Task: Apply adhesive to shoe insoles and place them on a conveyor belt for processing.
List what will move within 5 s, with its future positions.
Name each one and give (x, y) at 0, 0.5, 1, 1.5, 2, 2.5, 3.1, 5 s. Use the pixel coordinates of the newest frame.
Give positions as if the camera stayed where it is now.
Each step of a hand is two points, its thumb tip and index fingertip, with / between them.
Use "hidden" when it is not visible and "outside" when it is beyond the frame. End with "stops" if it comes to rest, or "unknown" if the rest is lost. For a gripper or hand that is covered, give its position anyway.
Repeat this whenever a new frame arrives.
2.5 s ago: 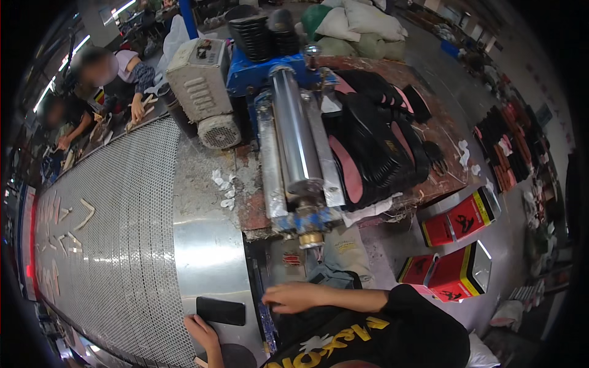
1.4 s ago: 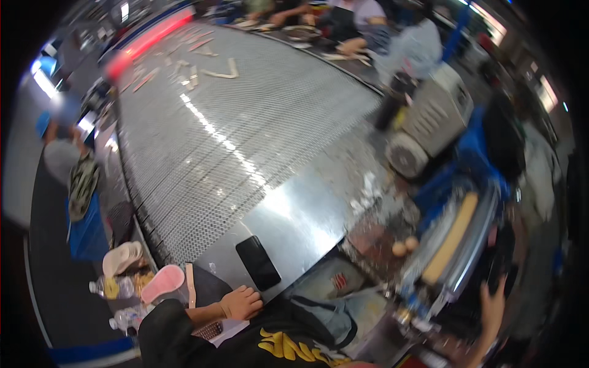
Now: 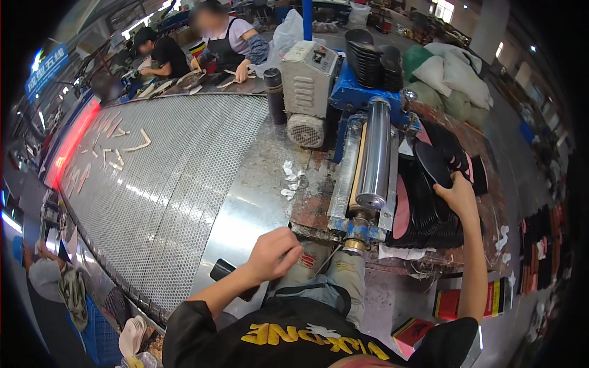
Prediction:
pink and black insole: (433, 164) (431, 161) (444, 152) (434, 171) hidden hidden (426, 181) (150, 237)
stack of black and pink insoles: (429, 191) (429, 191) (429, 191) (424, 193) (434, 223) (450, 222) (428, 212) hidden
left hand: (301, 249)/(295, 249) (323, 260)/(315, 258) (319, 270)/(314, 270) (415, 248)/(418, 231) (453, 264)/(455, 230) (459, 262)/(457, 228) (309, 182)/(312, 158) (138, 240)/(140, 235)
right hand: (437, 186)/(453, 179) (432, 185)/(451, 169) (435, 186)/(449, 180) (444, 198)/(455, 187) (440, 271)/(461, 241) (438, 268)/(459, 239) (464, 194)/(464, 180) (468, 172)/(467, 147)

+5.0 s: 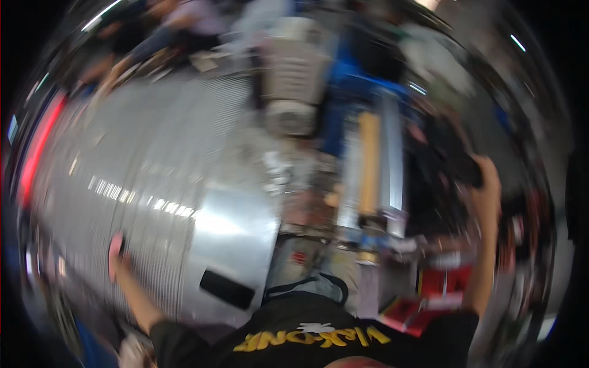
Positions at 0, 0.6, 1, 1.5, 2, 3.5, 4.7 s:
pink and black insole: (116, 256) (93, 262) stops
pink and black insole: (456, 155) (420, 184) (324, 168) (150, 230) (139, 155) (132, 143) (132, 143)
pink and black insole: hidden hidden hidden (427, 171) (429, 172) (387, 166) (141, 257)
left hand: (103, 256)/(104, 250) (342, 197)/(364, 153) (275, 182)/(296, 142) (135, 234)/(148, 224) (109, 176)/(126, 174) (345, 185)/(357, 137) (148, 254)/(146, 245)
right hand: (466, 175)/(469, 152) (430, 201)/(442, 170) (432, 195)/(442, 180) (438, 194)/(443, 177) (439, 200)/(445, 183) (416, 172)/(416, 152) (404, 23)/(408, 21)

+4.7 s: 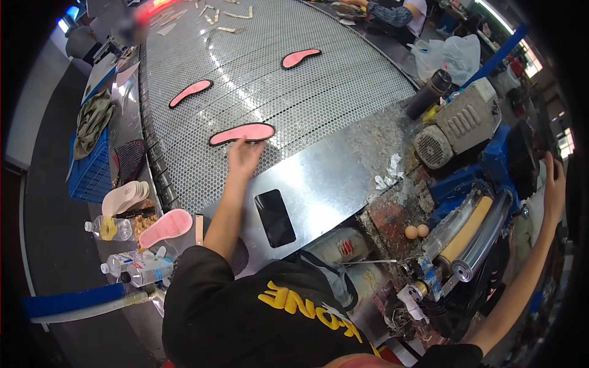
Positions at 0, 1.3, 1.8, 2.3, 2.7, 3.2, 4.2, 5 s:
pink and black insole: (241, 133) hidden (221, 128) (221, 128) (221, 128) (221, 128) (220, 126) (229, 216)
pink and black insole: hidden (457, 202) (385, 149) (349, 143) (344, 154) (340, 175) stops
left hand: (247, 137)/(251, 130) (422, 178)/(460, 177) (350, 132)/(376, 152) (308, 125)/(345, 143) (311, 137)/(340, 157) (326, 154)/(324, 160) (210, 143)/(204, 125) (222, 233)/(215, 222)
right hand: (549, 159)/(551, 160) (458, 303)/(466, 297) (356, 303)/(353, 301) (359, 287)/(352, 299) (361, 286)/(352, 299) (362, 286)/(353, 300) (361, 280)/(353, 295) (352, 278)/(351, 294)

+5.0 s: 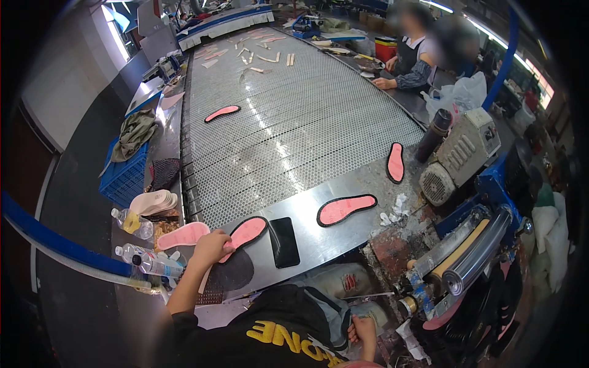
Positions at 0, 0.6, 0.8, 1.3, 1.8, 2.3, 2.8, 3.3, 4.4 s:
pink and black insole: (222, 113) (222, 113) (222, 113) (222, 113) (221, 108) (231, 117) (239, 140) (239, 140) (258, 169)
left hand: (233, 251)/(229, 240) (246, 175)/(246, 164) (241, 151)/(237, 141) (243, 117)/(229, 113) (241, 104)/(227, 103) (246, 125)/(236, 118) (258, 154)/(247, 142) (256, 163)/(244, 147) (246, 185)/(241, 173)
right hand: (354, 316)/(350, 331) (326, 250)/(328, 256) (324, 242)/(326, 249) (325, 249)/(327, 257) (324, 265)/(328, 261) (323, 256)/(326, 259) (322, 241)/(323, 247) (324, 239)/(324, 248) (319, 240)/(321, 246)

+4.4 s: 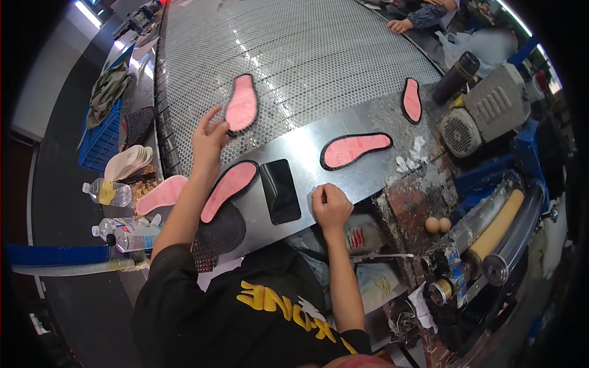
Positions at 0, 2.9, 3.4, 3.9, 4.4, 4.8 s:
pink and black insole: (242, 104) (295, 169) stops
right hand: (321, 187)/(324, 195) (327, 231)/(328, 236) stops

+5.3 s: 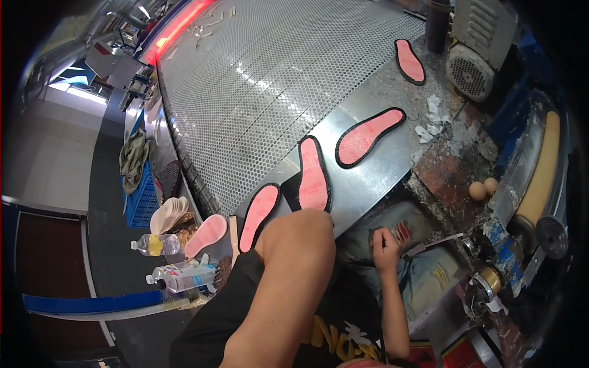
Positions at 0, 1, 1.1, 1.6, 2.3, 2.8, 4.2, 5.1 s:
right hand: (377, 233)/(376, 238) (401, 236)/(394, 240) (424, 245)/(415, 243) (439, 257)/(432, 258) (432, 247)/(424, 247) (425, 239)/(416, 238) (406, 305)/(411, 296) (429, 236)/(420, 232)

